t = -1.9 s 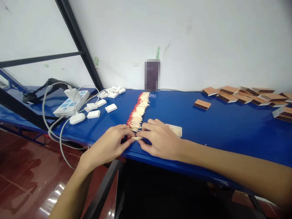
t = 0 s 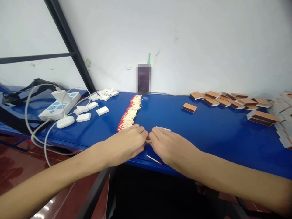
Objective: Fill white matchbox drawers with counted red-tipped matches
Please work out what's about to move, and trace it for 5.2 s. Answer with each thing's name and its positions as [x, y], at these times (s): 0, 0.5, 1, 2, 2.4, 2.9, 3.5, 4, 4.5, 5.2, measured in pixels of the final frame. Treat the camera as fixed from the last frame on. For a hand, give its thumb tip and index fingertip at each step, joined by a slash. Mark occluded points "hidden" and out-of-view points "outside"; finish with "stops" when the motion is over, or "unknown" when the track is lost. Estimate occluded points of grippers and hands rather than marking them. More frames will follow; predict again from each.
white matchbox drawer: [163, 129] [163, 129] [163, 129] [163, 136] [163, 135] [163, 135] [163, 132] [165, 134] stops
bunch of red-tipped matches: [148, 141] [164, 130] [164, 130] [163, 133] [164, 133] [164, 133] [163, 131] [166, 132] [165, 134] [162, 132]
single red-tipped match: [154, 159] [154, 159] [154, 159] [154, 159] [154, 159] [154, 159] [154, 159] [161, 157] [165, 130] hidden
left hand: [145, 143]/[142, 147] [161, 132]/[157, 135] [161, 135]/[162, 132] [164, 139]/[162, 134] [164, 135]/[161, 135] [163, 132]/[160, 134] [160, 137]/[159, 136] [161, 137]/[166, 135] [162, 139]/[162, 133] [164, 141]/[160, 132]
right hand: [159, 142]/[157, 147] [167, 131]/[171, 137] [166, 131]/[171, 137] [167, 132]/[167, 136] [166, 133]/[168, 137] [168, 129]/[170, 135] [164, 154]/[162, 157] [167, 156]/[163, 158] [170, 134]/[170, 136] [163, 133]/[164, 133]

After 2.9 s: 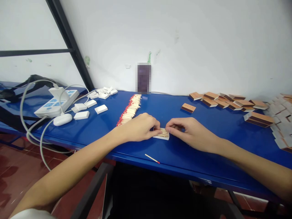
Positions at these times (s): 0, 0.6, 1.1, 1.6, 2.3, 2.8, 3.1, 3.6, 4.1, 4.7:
white matchbox drawer: [162, 134] [161, 132] [164, 133] [163, 135] [163, 135] [164, 135] [166, 131] [166, 136] [167, 134] [167, 132]
single red-tipped match: [152, 159] [152, 159] [159, 157] [163, 130] hidden hidden hidden hidden hidden hidden
left hand: [162, 132]/[159, 134] [158, 136]/[157, 136] [160, 136]/[164, 134] [161, 138]/[160, 133] [163, 140]/[158, 131] [162, 139]/[161, 135] [161, 136]/[164, 128] [118, 131]/[120, 130] [119, 133]/[119, 134] [119, 136]/[121, 139]
right hand: [167, 129]/[168, 134] [163, 154]/[160, 157] [165, 155]/[161, 158] [168, 134]/[168, 136] [161, 133]/[162, 133] [163, 134]/[164, 135] [168, 137]/[166, 130] [169, 137]/[166, 131] [167, 139]/[164, 129] [131, 139]/[132, 140]

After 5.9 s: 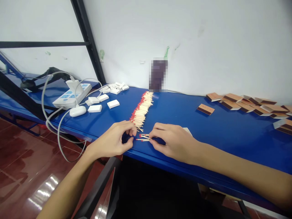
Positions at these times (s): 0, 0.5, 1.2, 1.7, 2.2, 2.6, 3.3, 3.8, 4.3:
left hand: [132, 139]/[135, 138] [138, 140]/[139, 140] [135, 140]/[141, 139] [134, 139]/[132, 139] [136, 140]/[141, 135] [138, 139]/[143, 139] [139, 139]/[143, 138] [141, 145]/[148, 137] [140, 144]/[148, 138]
right hand: [153, 139]/[152, 142] [154, 140]/[152, 142] [155, 136]/[155, 138] [152, 135]/[153, 137] [154, 136]/[155, 139] [154, 136]/[152, 138] [156, 137]/[158, 139] [155, 135]/[156, 137] [155, 136]/[151, 138]

